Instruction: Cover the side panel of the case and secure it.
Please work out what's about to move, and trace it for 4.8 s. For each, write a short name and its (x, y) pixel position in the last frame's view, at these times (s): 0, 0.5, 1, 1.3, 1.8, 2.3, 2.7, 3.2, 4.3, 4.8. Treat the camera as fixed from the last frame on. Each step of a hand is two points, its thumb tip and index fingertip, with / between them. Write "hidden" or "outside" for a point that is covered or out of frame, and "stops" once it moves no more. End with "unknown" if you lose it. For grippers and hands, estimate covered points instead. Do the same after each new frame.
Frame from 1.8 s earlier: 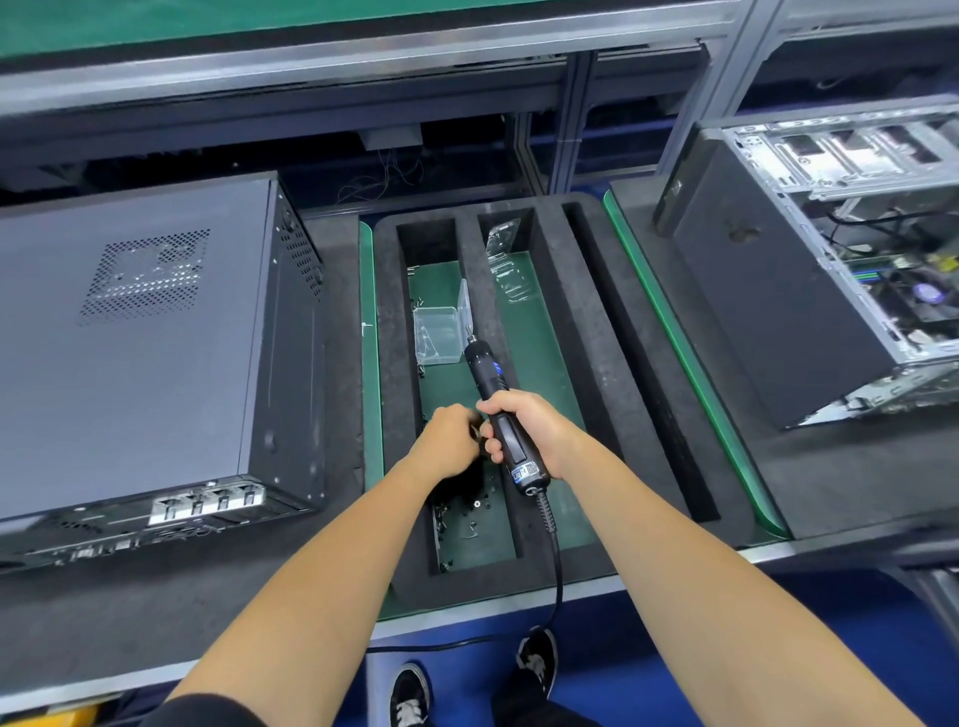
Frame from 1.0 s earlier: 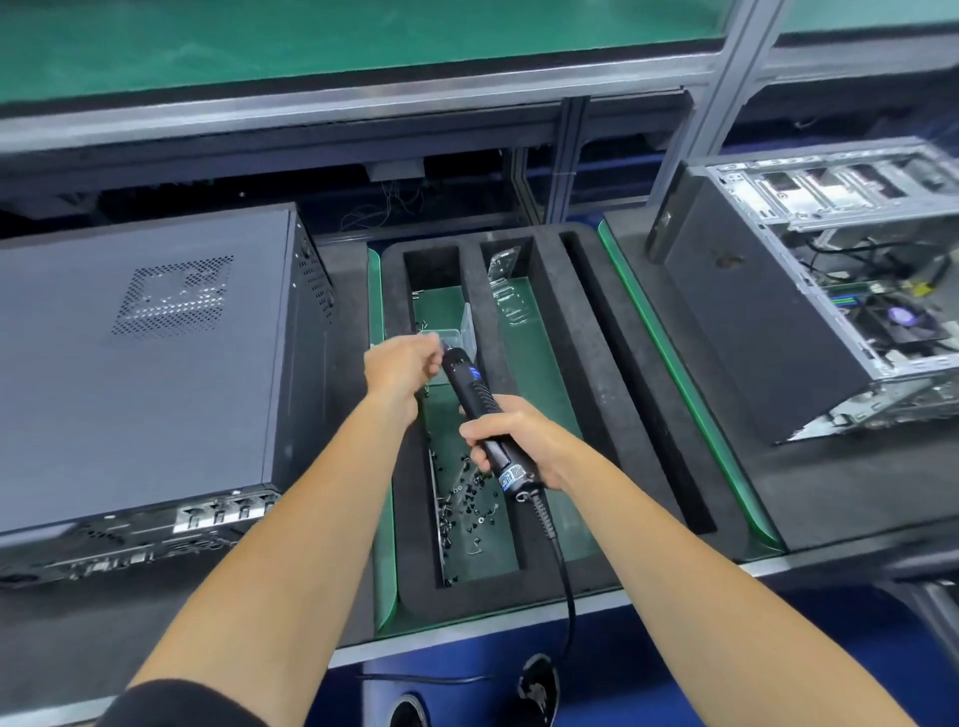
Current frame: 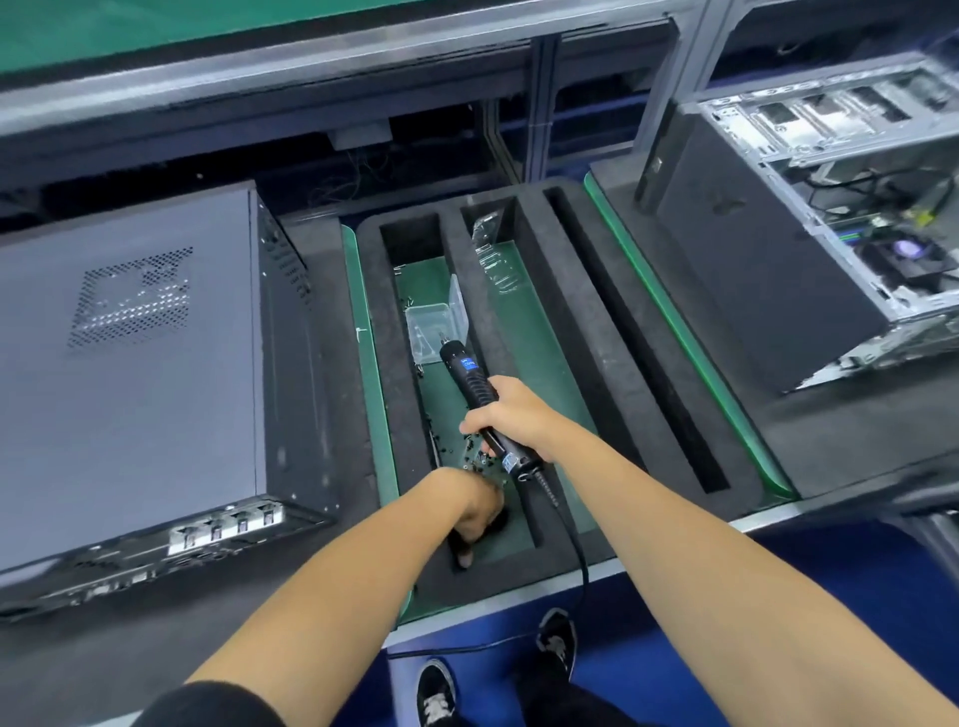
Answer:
black corded electric screwdriver: (489, 411) (484, 410) (490, 409) (500, 409) (454, 400) (236, 478) (35, 638) outside outside outside
small screw: hidden hidden hidden hidden (381, 281) (159, 280) outside outside outside outside
left hand: (473, 558)/(473, 510) (474, 528)/(487, 511) (489, 523)/(484, 516) (477, 463)/(485, 458) (375, 294)/(380, 286) (156, 261)/(147, 281) outside outside outside outside
right hand: (464, 428)/(481, 403) (462, 432)/(478, 407) (465, 429)/(483, 406) (475, 426)/(489, 409) (427, 426)/(434, 390) (175, 532)/(193, 449) outside outside outside outside

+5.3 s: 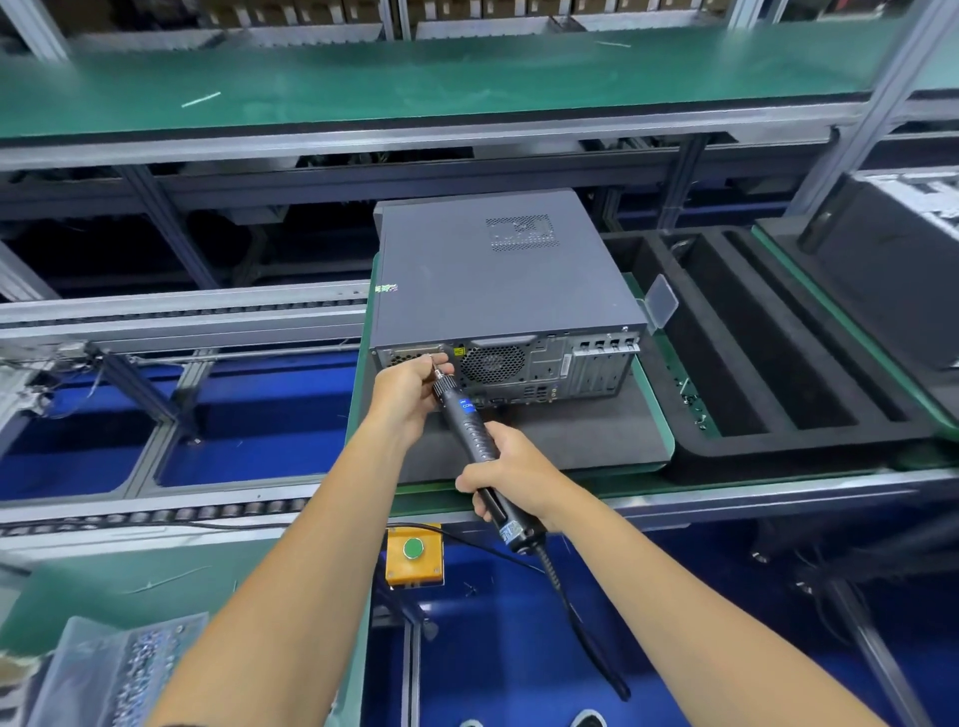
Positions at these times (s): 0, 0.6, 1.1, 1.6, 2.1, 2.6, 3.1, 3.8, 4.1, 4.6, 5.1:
small screw: (435, 364) (456, 355) (454, 353) (454, 352) (452, 349) (452, 347) (452, 347) (453, 344) (454, 343) hidden hidden
left hand: (431, 361)/(449, 357) (456, 355)/(468, 350) (453, 350)/(467, 349) (451, 349)/(466, 351) (450, 350)/(464, 351) (452, 348)/(457, 347) (451, 352)/(458, 349) (458, 350)/(465, 349) (431, 347)/(447, 360) (448, 310)/(443, 293) (428, 315)/(392, 294)
right hand: (456, 482)/(461, 447) (466, 477)/(474, 443) (466, 473)/(473, 437) (447, 474)/(464, 444) (443, 469)/(461, 442) (439, 463)/(457, 440) (442, 465)/(462, 437) (442, 463)/(460, 441) (429, 456)/(457, 434) (434, 454)/(463, 432) (437, 456)/(464, 433)

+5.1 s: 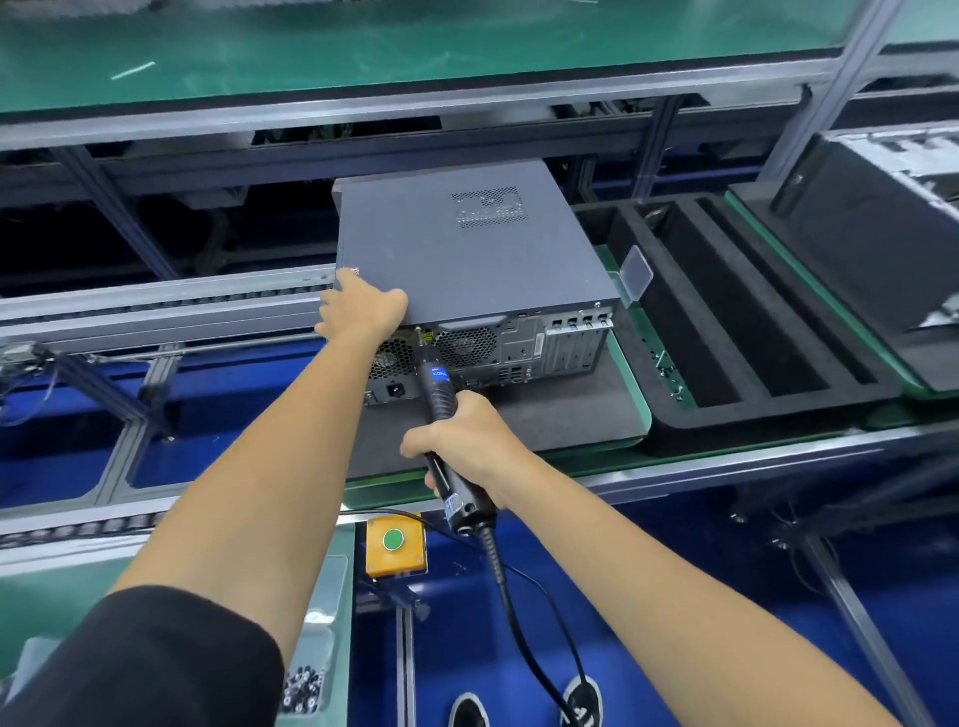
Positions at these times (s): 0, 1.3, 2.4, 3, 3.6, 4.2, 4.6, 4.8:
left hand: (392, 300)/(352, 279) (399, 326)/(358, 282) (375, 324)/(359, 289) (375, 324)/(358, 291) (407, 335)/(410, 359) (417, 329)/(425, 333) (420, 333)/(423, 332) (420, 337)/(426, 335)
right hand: (404, 450)/(432, 424) (391, 456)/(429, 426) (413, 441)/(426, 427) (410, 449)/(430, 428) (415, 427)/(433, 427) (419, 433)/(437, 426) (396, 451)/(421, 424) (403, 465)/(426, 426)

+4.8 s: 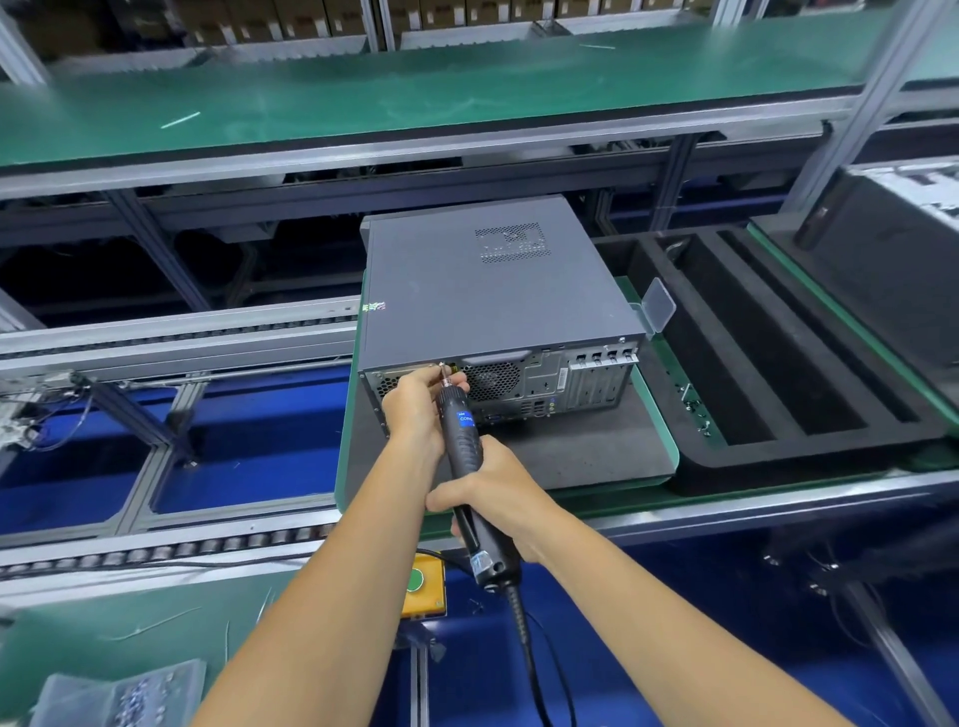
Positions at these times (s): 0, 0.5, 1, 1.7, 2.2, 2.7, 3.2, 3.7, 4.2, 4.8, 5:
black corded electric screwdriver: (470, 481) (481, 472) (466, 478) (468, 479) (468, 477) (470, 479) (477, 480) (474, 455) (552, 352) (763, 332) (753, 343)
small screw: (441, 366) (441, 365) (439, 362) (438, 362) (440, 360) (440, 362) (442, 369) (432, 341) (503, 244) (703, 261) hidden
left hand: (445, 374)/(451, 372) (447, 382)/(454, 373) (394, 316)/(351, 319) (395, 322)/(373, 347) (380, 339)/(368, 347) (436, 370)/(440, 374) (443, 363)/(444, 366) (428, 337)/(432, 338) (497, 242)/(501, 238) (692, 267)/(697, 263) (679, 311)/(691, 318)
right hand: (428, 507)/(450, 465) (454, 497)/(463, 462) (428, 499)/(452, 463) (441, 491)/(459, 460) (424, 489)/(452, 458) (424, 480)/(457, 456) (439, 485)/(465, 458) (438, 461)/(460, 438) (512, 355)/(537, 341) (746, 338)/(761, 324) (736, 346)/(747, 339)

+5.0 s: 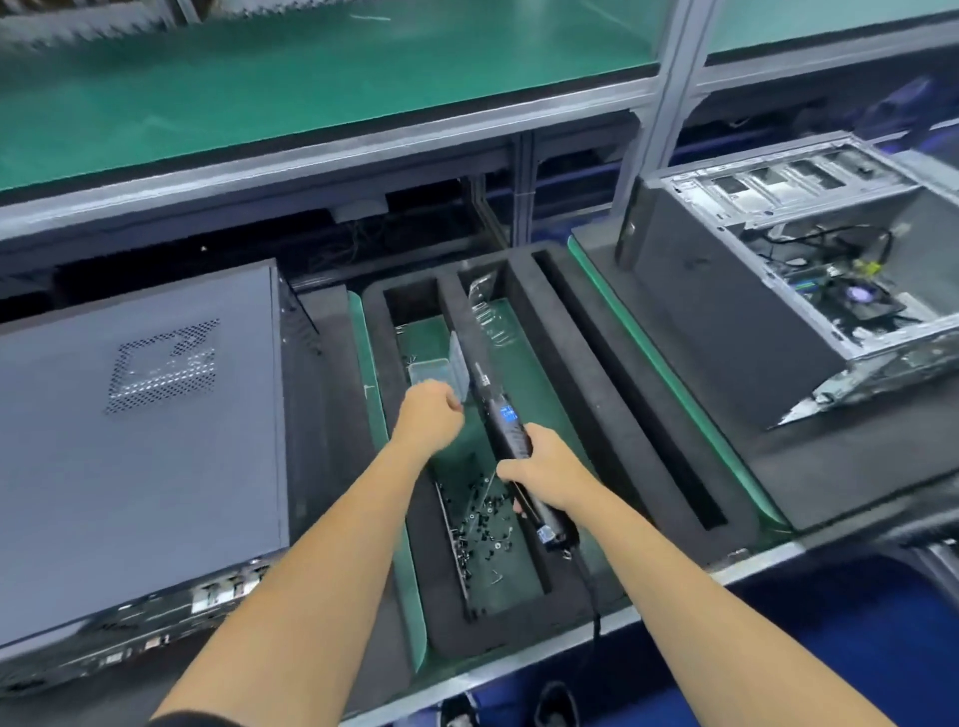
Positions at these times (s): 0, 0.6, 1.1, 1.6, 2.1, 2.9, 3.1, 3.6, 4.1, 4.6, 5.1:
left hand: (443, 414)/(461, 419) (461, 480)/(473, 475) (467, 494)/(477, 484) (467, 437)/(478, 429) (448, 437)/(461, 437) (484, 490)/(489, 493) (488, 495)/(492, 493) (469, 437)/(467, 433) (439, 390)/(447, 390) (476, 494)/(479, 494) (490, 520)/(498, 510)
right hand: (501, 470)/(515, 457) (495, 462)/(508, 448) (495, 463)/(508, 449) (495, 465)/(505, 451) (497, 474)/(507, 454) (503, 473)/(515, 458) (503, 471)/(513, 456) (498, 475)/(510, 460) (485, 488)/(494, 469) (498, 487)/(513, 471) (502, 480)/(514, 467)

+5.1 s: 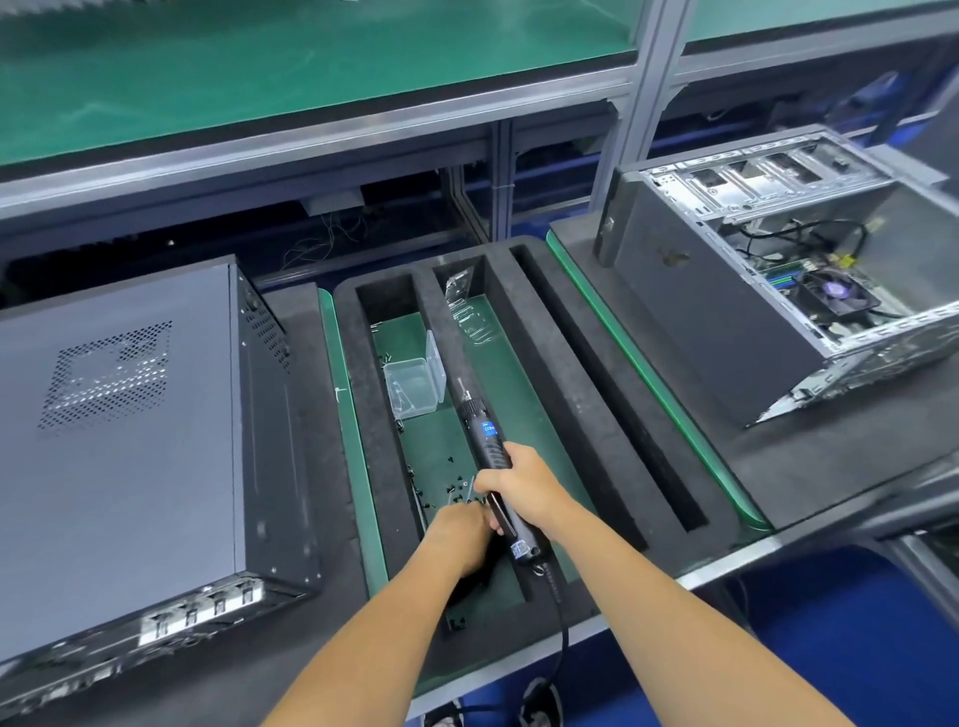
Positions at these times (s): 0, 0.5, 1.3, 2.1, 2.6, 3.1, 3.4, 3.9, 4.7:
black corded electric screwdriver: (501, 480) (484, 468) (444, 472) (14, 711) outside outside outside outside outside
small screw: hidden hidden (348, 361) outside outside outside outside outside outside
left hand: (469, 525)/(477, 515) (423, 392)/(430, 388) (336, 351)/(352, 353) outside outside outside outside outside outside
right hand: (480, 486)/(492, 472) (456, 475)/(471, 459) (418, 495)/(422, 468) outside outside outside outside outside outside

